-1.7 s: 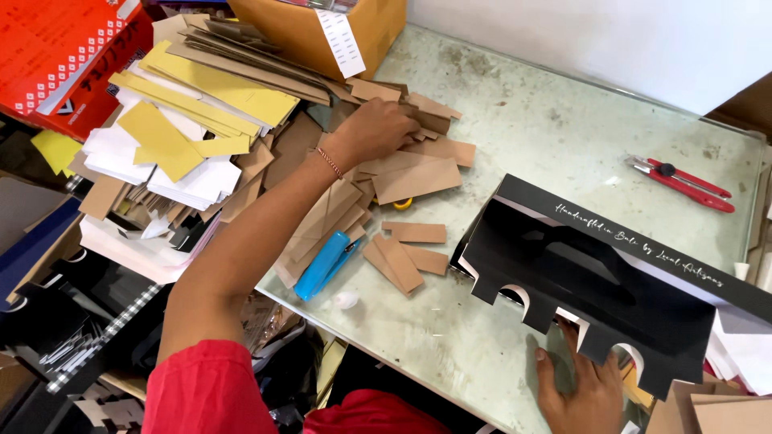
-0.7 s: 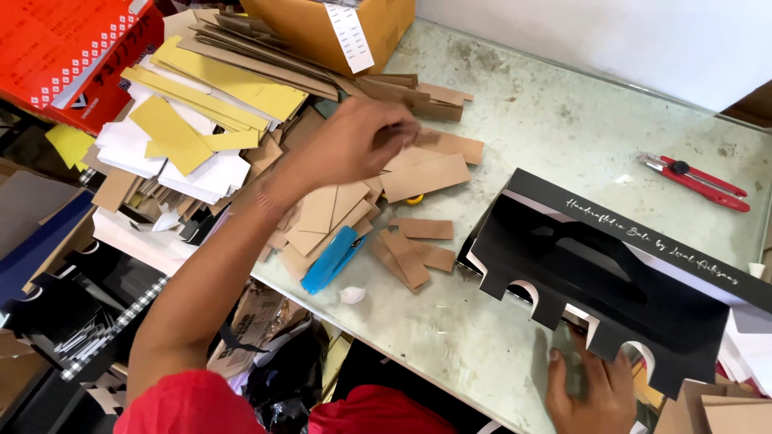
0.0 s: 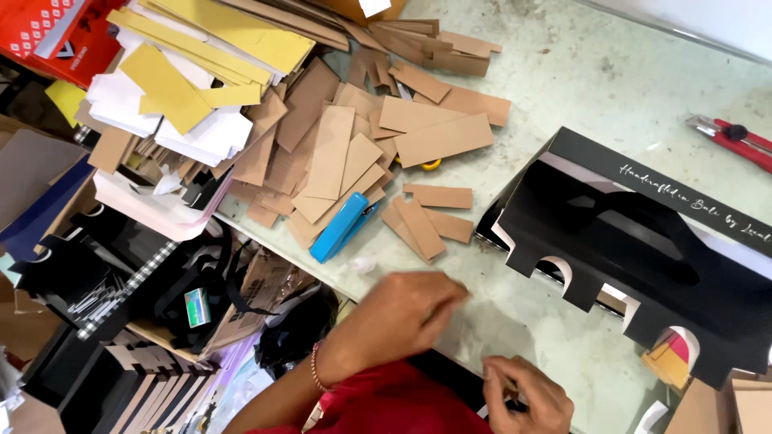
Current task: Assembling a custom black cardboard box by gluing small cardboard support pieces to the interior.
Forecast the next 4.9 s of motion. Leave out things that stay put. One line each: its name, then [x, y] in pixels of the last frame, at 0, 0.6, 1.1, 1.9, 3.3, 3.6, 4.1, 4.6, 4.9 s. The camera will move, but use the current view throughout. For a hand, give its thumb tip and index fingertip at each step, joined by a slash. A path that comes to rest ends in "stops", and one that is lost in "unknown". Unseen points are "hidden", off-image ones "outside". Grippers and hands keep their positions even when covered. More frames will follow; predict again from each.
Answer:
black cardboard box: [639, 247] [639, 247] [639, 247] [652, 250] [651, 259] stops
left hand: [454, 304]/[465, 302] [406, 311]/[364, 312] [383, 267]/[377, 253] [521, 265]/[494, 261] [490, 233]/[477, 230] [478, 234]/[467, 236] [479, 241]/[476, 238] [505, 259]/[488, 261] [487, 240]/[481, 236]
right hand: [491, 364]/[484, 365] [568, 312]/[577, 315] [681, 343]/outside [718, 325]/[755, 318] [688, 336]/[761, 324] [705, 335]/[756, 323] [682, 336]/[758, 326] stops

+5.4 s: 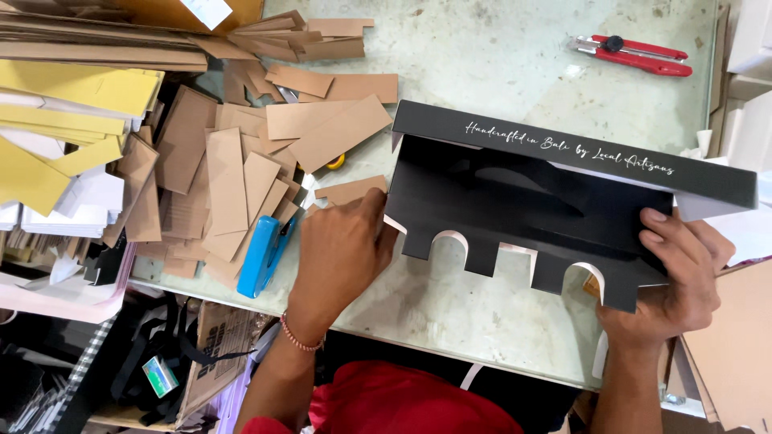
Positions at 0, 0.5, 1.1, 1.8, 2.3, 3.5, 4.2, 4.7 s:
small white glue bottle: hidden hidden [337, 242] [283, 291] stops
small brown cardboard strip: [336, 219] [336, 219] [336, 219] [280, 243] [283, 271] [388, 287] hidden hidden
left hand: [384, 222]/[370, 224] [385, 219]/[374, 219] [340, 252]/[340, 225] [298, 302]/[262, 277] [313, 327]/[302, 319] [389, 305]/[400, 289] [409, 233]/[407, 250] [403, 235]/[403, 258]
right hand: [590, 274]/[647, 239] [592, 271]/[648, 239] [584, 269]/[646, 240] [340, 260]/[333, 227] [354, 281]/[353, 258] [426, 294]/[428, 275] [471, 270]/[488, 257] [468, 275]/[481, 258]

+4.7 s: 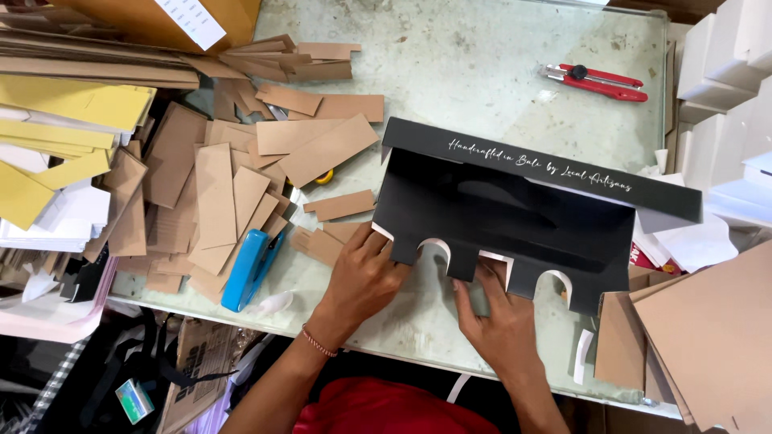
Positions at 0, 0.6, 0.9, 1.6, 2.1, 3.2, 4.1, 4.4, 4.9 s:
black cardboard box: [509, 213] [513, 210] [513, 207] [519, 203] [519, 204] [528, 212] [531, 218] [539, 217] [527, 214]
small brown cardboard strip: [323, 247] [323, 247] [323, 247] [323, 247] [323, 247] [323, 247] [323, 247] [314, 252] [327, 267]
left hand: [396, 244]/[395, 267] [390, 249]/[401, 255] [395, 242]/[405, 251] [373, 225]/[383, 205] [381, 227]/[390, 212] [383, 248]/[393, 224] [400, 249]/[403, 239] [356, 280]/[363, 238] [369, 308]/[376, 288]
right hand: [458, 283]/[469, 266] [437, 280]/[448, 271] [436, 276]/[444, 266] [422, 267]/[441, 242] [424, 268]/[437, 244] [402, 261]/[433, 273] [424, 255]/[430, 273] [417, 261]/[440, 285] [396, 275]/[396, 268]

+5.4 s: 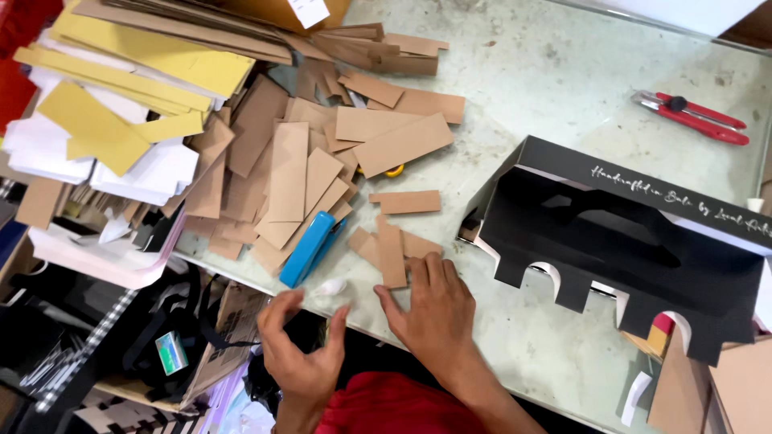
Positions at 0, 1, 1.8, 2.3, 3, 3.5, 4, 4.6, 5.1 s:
black cardboard box: [625, 245] [618, 248] [621, 247] [618, 249] stops
small white glue bottle: [330, 288] hidden [451, 257] [451, 253] hidden hidden hidden hidden hidden
left hand: [342, 308]/[291, 294] [511, 268]/[488, 282] [469, 250]/[464, 236] [463, 246]/[462, 237] [494, 263]/[476, 271] [510, 263]/[495, 276] [495, 250]/[475, 243] [467, 252]/[470, 241] [474, 258]/[469, 262]
right hand: [377, 285]/[409, 273] [545, 306]/[568, 281] [546, 302]/[566, 276] stops

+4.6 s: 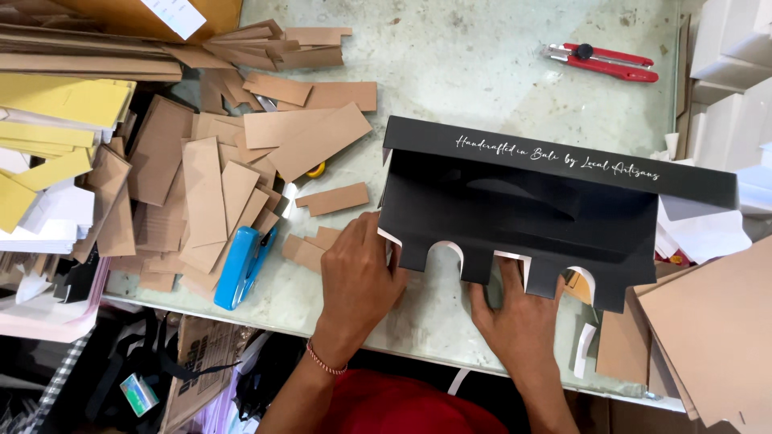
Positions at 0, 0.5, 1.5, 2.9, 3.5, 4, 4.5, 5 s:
small white glue bottle: hidden hidden [287, 261] [274, 304] stops
small brown cardboard strip: [377, 290] [377, 290] [377, 290] [429, 256] hidden hidden hidden hidden
left hand: [388, 241]/[388, 230] [395, 246]/[388, 252] [286, 270]/[287, 243] [400, 273]/[410, 262] [387, 245]/[386, 275] [388, 249]/[403, 270] [385, 254]/[394, 266] [378, 246]/[391, 229]
right hand: [476, 278]/[497, 245] [477, 278]/[495, 242] [479, 281]/[494, 276] [455, 273]/[460, 272] [471, 275]/[478, 280] [458, 272]/[472, 287] [433, 273]/[449, 242] [434, 268]/[449, 241]

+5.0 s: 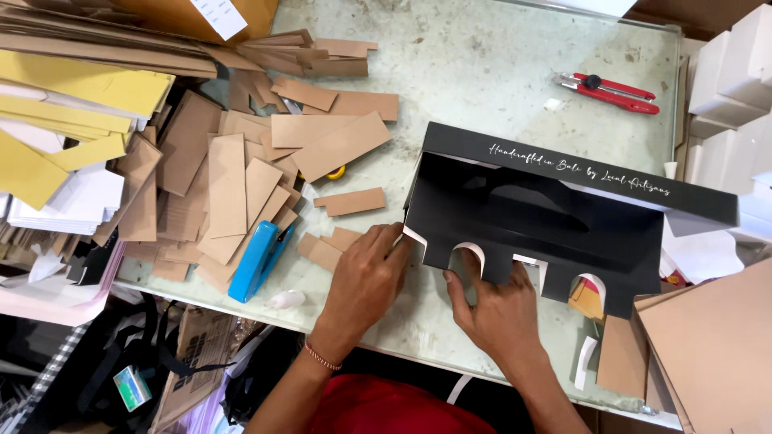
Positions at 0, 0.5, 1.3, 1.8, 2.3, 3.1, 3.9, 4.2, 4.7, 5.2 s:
black cardboard box: [540, 217] [544, 211] [542, 220] [533, 232] [535, 223] [526, 228] [531, 232] [534, 221] [535, 227] [535, 228]
left hand: [397, 248]/[410, 232] [403, 242]/[410, 237] [438, 270]/[426, 277] [449, 264]/[438, 264] [450, 246]/[437, 253] [454, 235]/[453, 224] [445, 236]/[443, 229] [446, 241]/[444, 235] [444, 280]/[452, 265] [424, 277]/[442, 251]
right hand: [448, 272]/[464, 247] [449, 270]/[460, 252] [473, 276]/[482, 271] [483, 284]/[484, 276] [478, 282]/[478, 283] [473, 280]/[486, 248] [482, 280]/[486, 255] [484, 279]/[486, 255] [477, 266]/[486, 273] [483, 284]/[483, 259]

